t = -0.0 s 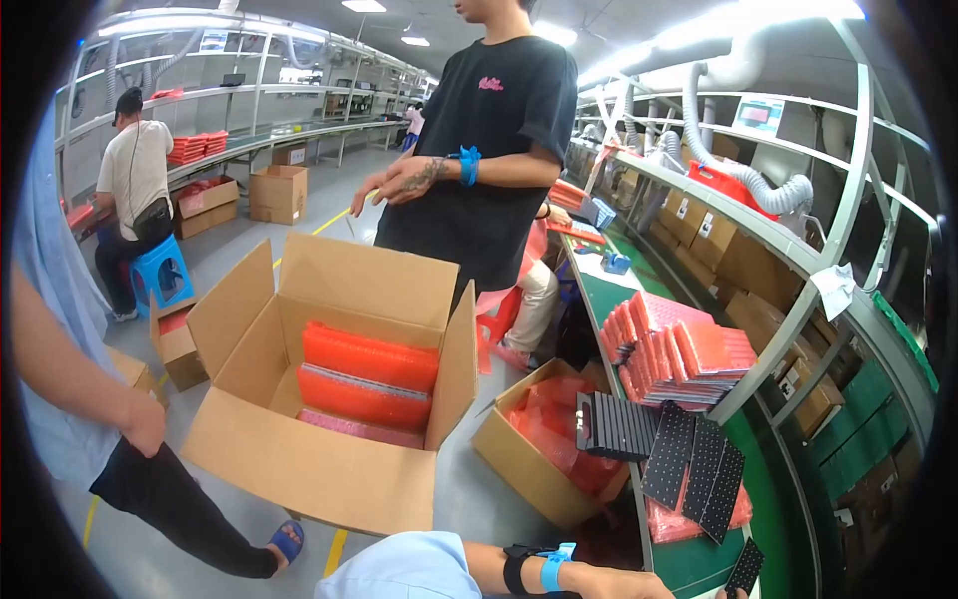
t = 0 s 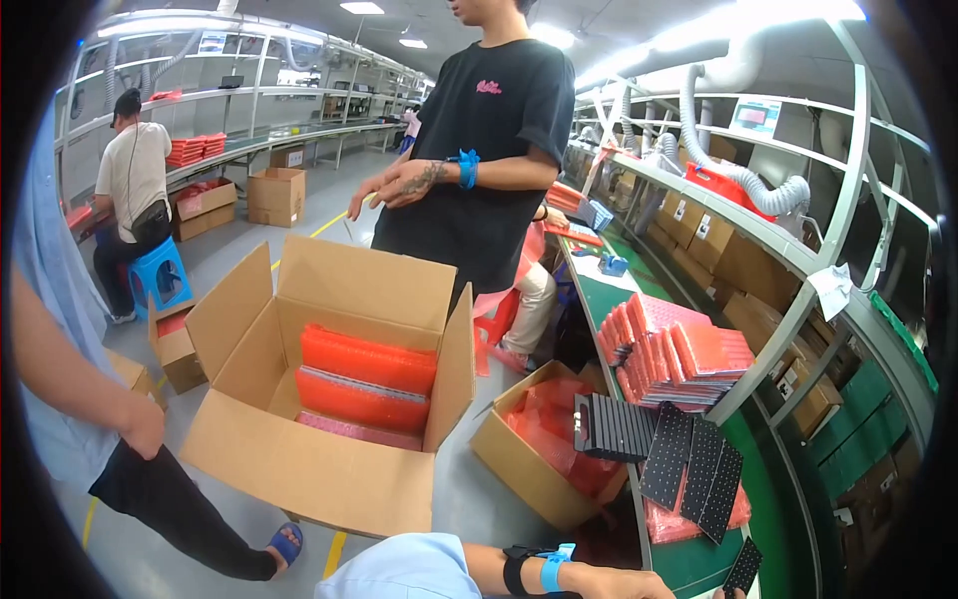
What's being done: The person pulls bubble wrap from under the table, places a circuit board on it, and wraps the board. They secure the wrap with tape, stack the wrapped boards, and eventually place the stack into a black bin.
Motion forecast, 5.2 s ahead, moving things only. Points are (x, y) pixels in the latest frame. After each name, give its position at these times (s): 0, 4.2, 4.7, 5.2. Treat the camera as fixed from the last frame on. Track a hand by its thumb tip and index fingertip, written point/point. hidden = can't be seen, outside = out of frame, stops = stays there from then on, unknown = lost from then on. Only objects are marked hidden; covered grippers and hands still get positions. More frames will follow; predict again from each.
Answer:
black circuit board: (741, 569) (726, 590) stops

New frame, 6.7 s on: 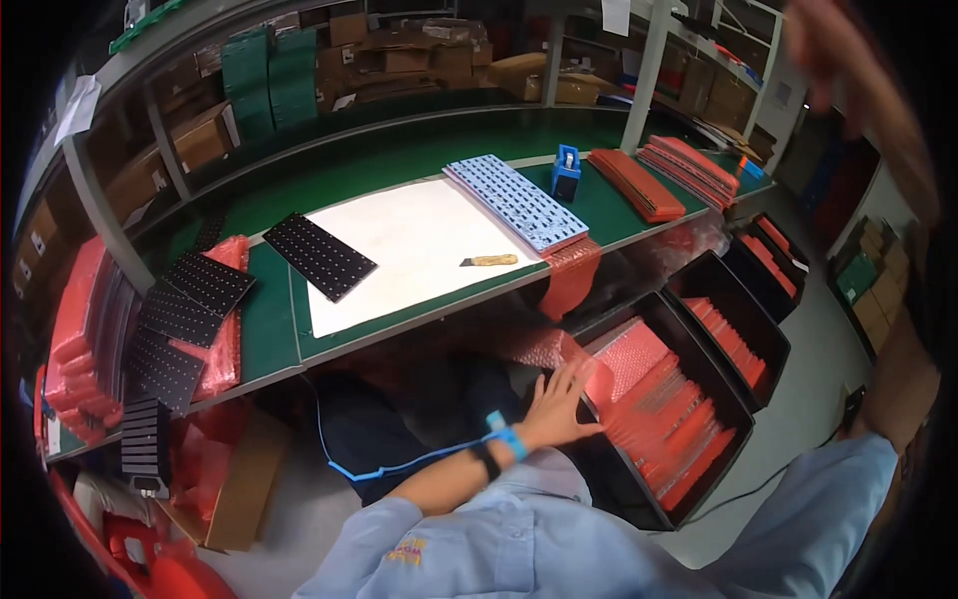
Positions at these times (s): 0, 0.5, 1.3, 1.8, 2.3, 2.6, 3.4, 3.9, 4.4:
red bubble wrap strip: (557, 352) (606, 422) (470, 262) (405, 258) (429, 304) (436, 321) (436, 310) (447, 321) (448, 322)
black circuit board: (319, 256) (319, 256) (319, 256) (309, 263) (384, 216) (389, 245) (375, 243) (384, 249) (391, 251)
left hand: (584, 423)/(571, 361) (523, 422)/(531, 413) (448, 379)/(447, 351) (423, 362)/(414, 337) (453, 369)/(442, 332) (456, 373)/(442, 335) (418, 303)/(406, 270) (430, 316)/(421, 284) (426, 313)/(419, 282)
right hand: (750, 42)/(733, 64) (620, 451)/(637, 446) (458, 193)/(454, 178) (302, 258)/(305, 226) (358, 225)/(369, 195) (371, 252)/(381, 224) (359, 239)/(367, 223) (368, 198)/(373, 202) (365, 217)/(361, 211)

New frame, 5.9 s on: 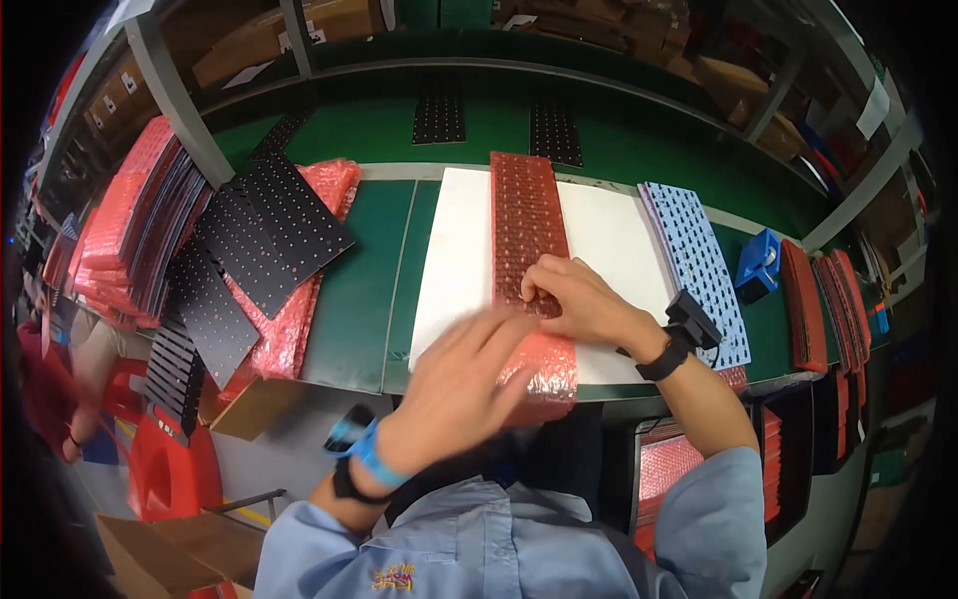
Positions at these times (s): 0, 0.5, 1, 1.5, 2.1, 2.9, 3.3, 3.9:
red bubble wrap strip: (531, 262) (533, 263) (521, 372) (552, 369) (509, 288) (486, 306) (501, 279) (488, 278)
black circuit board: (555, 132) (567, 146) (519, 233) (519, 234) (530, 118) hidden hidden hidden
black circuit board: (439, 118) (439, 118) (439, 118) (439, 118) (439, 118) (439, 118) (572, 125) (532, 184)
left hand: (523, 399)/(518, 351) (534, 390)/(537, 340) (500, 364)/(502, 333) (536, 377)/(539, 328) (535, 391)/(540, 350) (341, 316)/(354, 297) (471, 375)/(480, 355) (469, 362)/(471, 317)
right hand: (537, 315)/(534, 299) (549, 130)/(575, 120) (506, 244)/(533, 211) (532, 172)/(551, 155) (565, 80)/(577, 56) (527, 443)/(508, 402) (575, 123)/(588, 109) (526, 211)/(549, 169)

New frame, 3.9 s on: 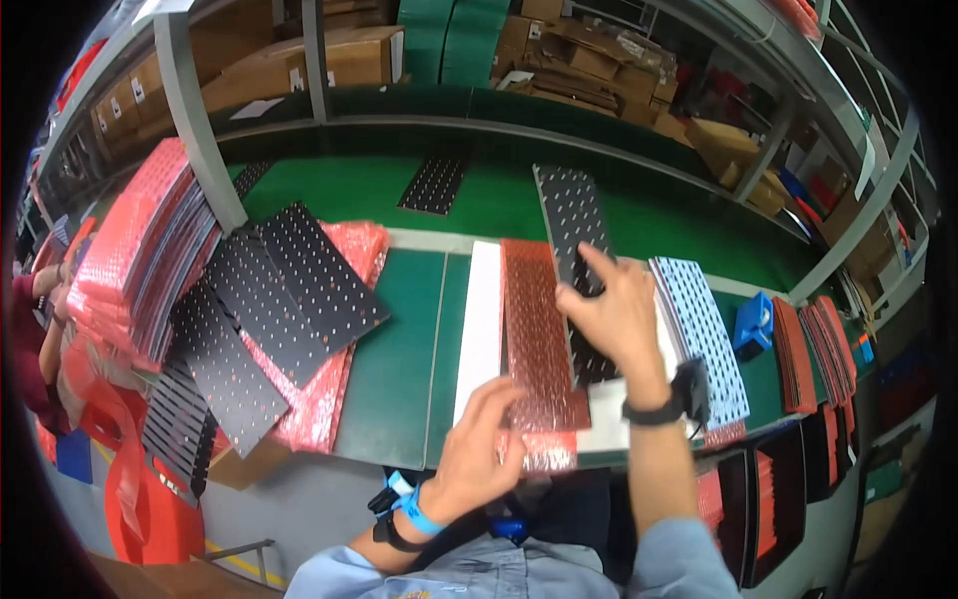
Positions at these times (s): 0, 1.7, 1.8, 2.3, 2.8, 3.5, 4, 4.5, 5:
red bubble wrap strip: (539, 359) (544, 461) (545, 461) (530, 334) (489, 367) (512, 363) (512, 363) (535, 455) (539, 460)
black circuit board: (581, 270) (541, 337) (546, 327) hidden hidden hidden hidden hidden hidden
black circuit board: (436, 180) (436, 180) (436, 180) (436, 180) (512, 201) (589, 228) (542, 333) (514, 337) (540, 324)
left hand: (515, 436)/(519, 394) (541, 442)/(542, 424) (544, 446)/(544, 426) (547, 468)/(553, 440) (497, 456)/(502, 428) (343, 496)/(342, 482) (489, 430)/(492, 394) (517, 426)/(526, 390) (530, 452)/(547, 430)
right hand: (566, 292)/(587, 250) (530, 258)/(530, 238) (540, 260)/(534, 241) (544, 387)/(540, 377) (529, 233)/(532, 218) (565, 208)/(580, 209) (512, 377)/(552, 333) (543, 261)/(574, 233) (544, 249)/(535, 225)

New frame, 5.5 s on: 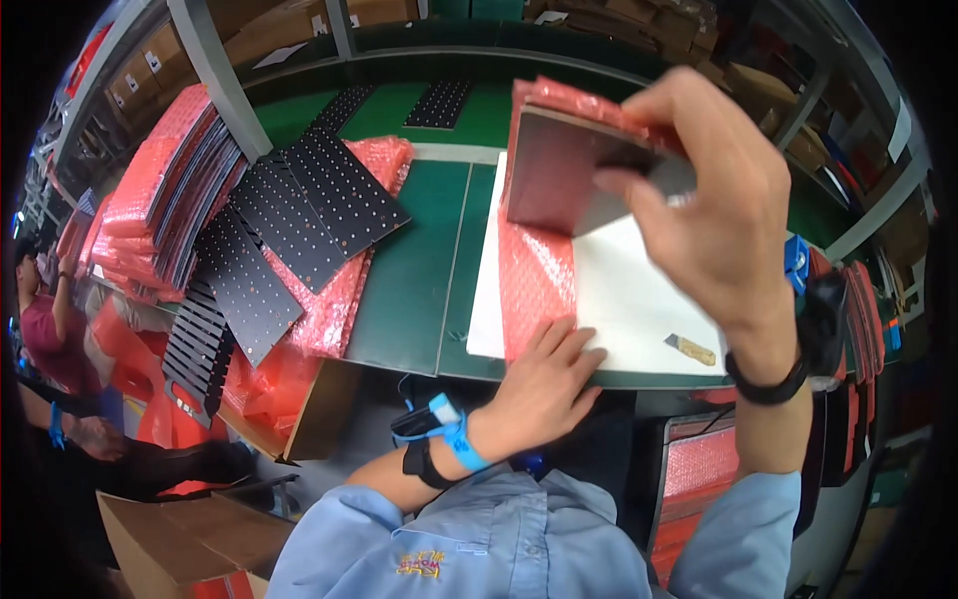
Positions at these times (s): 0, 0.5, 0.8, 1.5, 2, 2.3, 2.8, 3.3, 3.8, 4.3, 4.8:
red bubble wrap strip: (536, 270) (536, 281) (521, 268) (490, 267) (489, 289) (503, 288) (578, 262) (566, 235) (543, 260) (543, 260) (585, 350)
black circuit board: (576, 177) (585, 111) (563, 95) hidden hidden hidden hidden hidden hidden hidden hidden
black circuit board: (439, 102) (439, 102) (439, 102) (439, 102) (439, 102) (439, 102) (439, 102) (573, 116) (568, 171) (554, 204) (563, 197)
left hand: (593, 388)/(601, 349) (552, 376)/(555, 357) (539, 381)/(534, 356) (467, 394)/(469, 388) (483, 432)/(503, 399) (459, 356)/(470, 292) (556, 316)/(568, 266) (530, 371)/(536, 355) (525, 329)/(525, 278) (536, 335)/(532, 273) (569, 360)/(584, 308)
right hand: (631, 165)/(644, 112) (603, 34)/(604, 10) (588, 22)/outside (490, 351)/(477, 318) (513, 447)/(518, 430) (486, 476)/(483, 468) (530, 477)/(527, 454) (557, 114)/(582, 105) (563, 219)/(591, 185) (538, 237)/(574, 207) (554, 150)/(558, 139)

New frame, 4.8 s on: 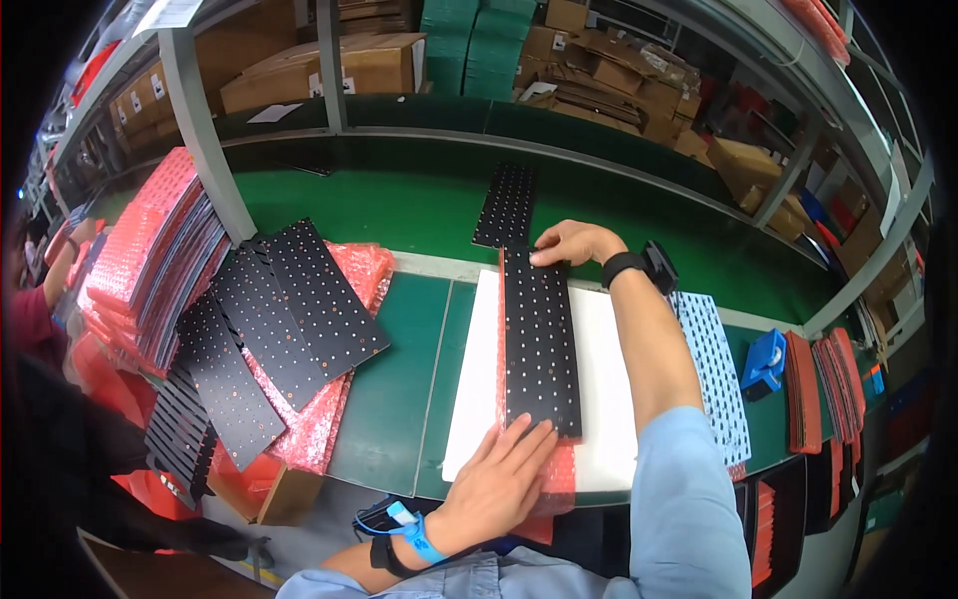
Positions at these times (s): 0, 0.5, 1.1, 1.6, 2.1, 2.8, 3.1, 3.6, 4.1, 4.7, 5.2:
red bubble wrap strip: (555, 467) (552, 439) (531, 417) (561, 474) (526, 391) (511, 359) (524, 352) (516, 339) (520, 340) (509, 326) (509, 326)
black circuit board: (540, 341) (577, 273) (554, 537) hidden hidden hidden hidden hidden hidden hidden hidden
black circuit board: (506, 205) (506, 205) (506, 205) (506, 205) (506, 205) (506, 205) (506, 205) (506, 205) (506, 205) (662, 247) (671, 258)
yellow utility knife: (665, 467) (665, 467) hidden hidden hidden (649, 461) (568, 517) (543, 490) (517, 462) (643, 453) (643, 453)
left hand: (540, 477)/(555, 432) (534, 495)/(552, 464) (498, 487)/(510, 464) outside (554, 572)/(565, 565) (511, 425)/(544, 393) (519, 418)/(551, 382) (521, 391)/(534, 362) (517, 511)/(528, 497) (489, 573)/(500, 561) (310, 448)/(308, 437)
right hand: (534, 262)/(538, 247) (596, 173)/(592, 136) (581, 461)/(587, 468) (595, 468)/(598, 478) (520, 436)/(530, 397) (650, 462)/(656, 454) (559, 510)/(561, 498) (555, 492)/(549, 468) (539, 454)/(517, 450) (671, 259)/(680, 245) (659, 244)/(674, 242)

